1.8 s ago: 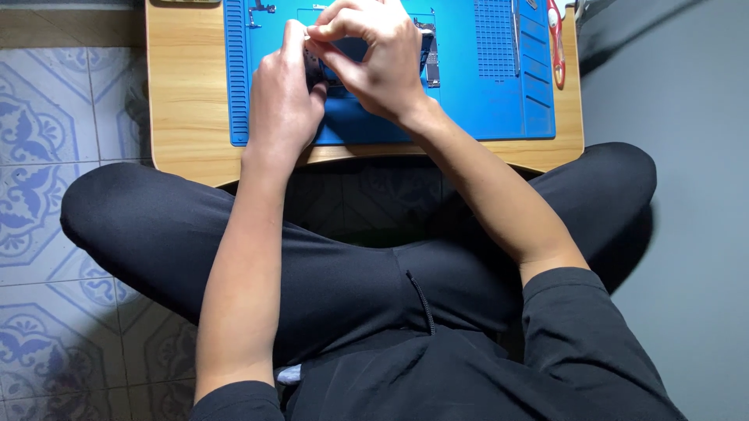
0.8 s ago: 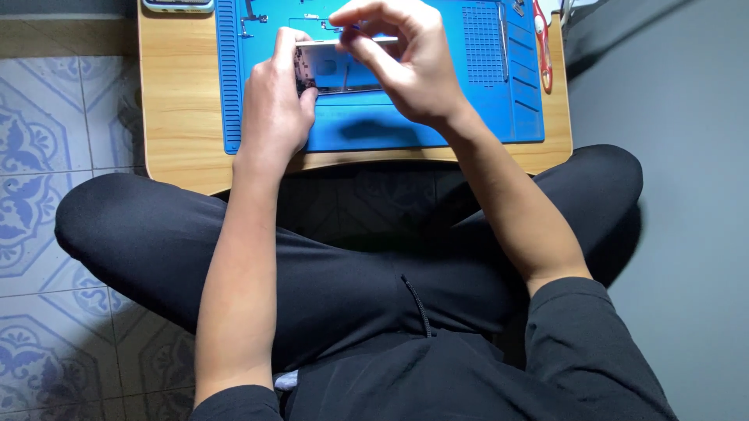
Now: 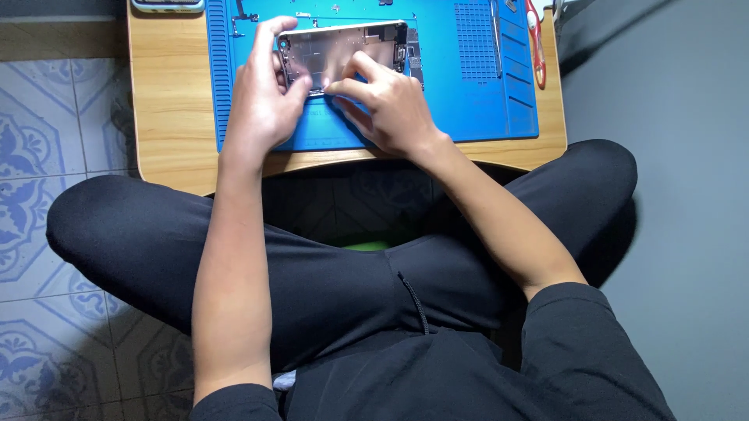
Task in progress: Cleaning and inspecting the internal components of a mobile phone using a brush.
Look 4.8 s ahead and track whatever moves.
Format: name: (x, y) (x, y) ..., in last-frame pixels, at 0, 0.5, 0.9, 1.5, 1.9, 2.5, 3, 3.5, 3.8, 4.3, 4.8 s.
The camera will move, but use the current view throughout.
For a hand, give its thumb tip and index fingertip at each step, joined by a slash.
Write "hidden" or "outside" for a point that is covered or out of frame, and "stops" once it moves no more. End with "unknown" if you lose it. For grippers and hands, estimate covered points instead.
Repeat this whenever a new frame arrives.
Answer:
opened silver phone housing: (345, 58) (351, 48) (356, 54) (352, 50) (354, 51) (354, 55) (358, 52) (360, 57) stops
small blue-handled brush: (358, 59) (365, 71) (367, 77) (365, 73) (366, 73) (361, 72) hidden hidden hidden hidden hidden
left hand: (301, 83)/(289, 14) (296, 47)/(292, 8) (303, 51)/(300, 9) (298, 50)/(290, 8) (298, 51)/(294, 11) (300, 56)/(298, 15) (307, 55)/(301, 12) (306, 60)/(300, 16) (309, 65)/(304, 18) stops
right hand: (342, 98)/(331, 92) (338, 83)/(335, 89) (331, 90)/(333, 93) (346, 83)/(329, 88) (346, 84)/(333, 89) (347, 87)/(333, 93) (355, 86)/(358, 92) (354, 92)/(357, 97) (344, 91)/(347, 93) (343, 92)/(348, 95) (340, 94)/(336, 96)

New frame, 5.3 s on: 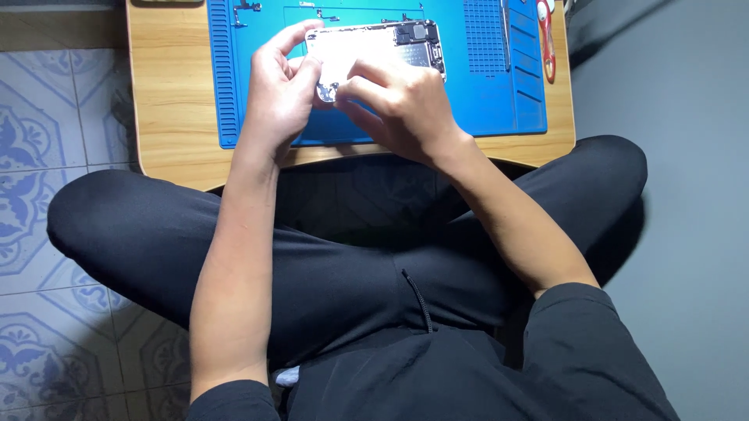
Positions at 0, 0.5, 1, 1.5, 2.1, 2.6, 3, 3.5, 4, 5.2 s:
opened silver phone housing: (374, 60) (373, 62) (373, 70) (373, 61) (376, 59) (371, 62) (368, 62) (367, 64) (356, 76) (347, 81)
small blue-handled brush: hidden hidden hidden hidden (376, 81) hidden hidden hidden (402, 46) (384, 33)
left hand: (319, 68)/(318, 20) (320, 62)/(319, 30) (318, 65)/(320, 44) (319, 60)/(318, 27) (322, 64)/(316, 17) (316, 65)/(315, 22) (314, 63)/(314, 26) (310, 67)/(314, 29) (301, 70)/(303, 35) (304, 42)/(305, 33)
right hand: (343, 93)/(347, 99) (358, 98)/(360, 98) (364, 98)/(355, 93) (367, 98)/(366, 93) (353, 97)/(335, 99) (342, 97)/(343, 102) (345, 101)/(341, 105) (342, 98)/(341, 102) (406, 49)/(381, 42) (396, 34)/(394, 28)

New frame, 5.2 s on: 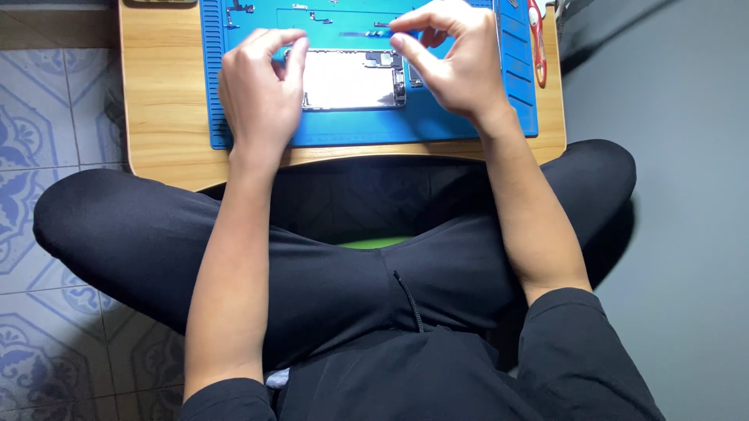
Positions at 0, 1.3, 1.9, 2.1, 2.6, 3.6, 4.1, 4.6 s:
small blue-handled brush: (379, 34) (364, 43) outside outside outside hidden hidden hidden
left hand: (300, 42)/(301, 33) (338, 60)/(339, 55) (295, 62)/(291, 80) (292, 50)/(287, 102) (356, 80)/(375, 155) (405, 62)/(393, 58) (320, 40)/(387, 35) (307, 40)/outside
right hand: (392, 34)/(390, 28) (374, 54)/(370, 39) outside outside (284, 20)/(271, 113) (356, 75)/(346, 59) (338, 73)/(340, 66) (339, 68)/(352, 72)

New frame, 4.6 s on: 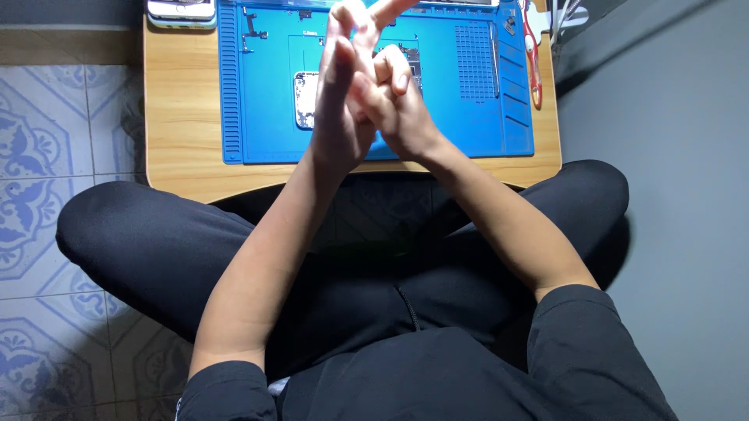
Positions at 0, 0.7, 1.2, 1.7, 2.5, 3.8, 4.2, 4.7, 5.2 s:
left hand: (338, 57)/outside (352, 26)/(383, 43) (416, 70)/(426, 80) (416, 68)/(420, 92) (404, 69)/(428, 47) (411, 60)/(421, 21) (341, 74)/(350, 85) (419, 134)/(438, 170) (398, 85)/(408, 127)
right hand: (360, 83)/(371, 87) (405, 49)/outside (508, 24)/(384, 6) (498, 19)/outside (408, 64)/(399, 49) (396, 45)/(426, 16) (422, 58)/(404, 57) (381, 47)/(343, 118) (400, 42)/(364, 61)

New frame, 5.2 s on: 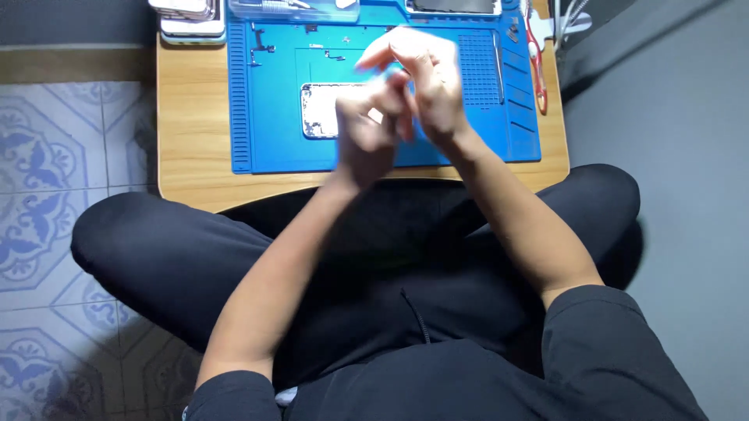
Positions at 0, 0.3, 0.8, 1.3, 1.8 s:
left hand: (398, 91)/(407, 132) (389, 65)/(449, 97) (413, 125)/(419, 119) (388, 92)/(422, 89) (351, 74)/(433, 68)
right hand: (399, 49)/(365, 68) (398, 88)/(389, 175) (384, 132)/(402, 200) (378, 114)/(404, 161) (384, 86)/(383, 111)

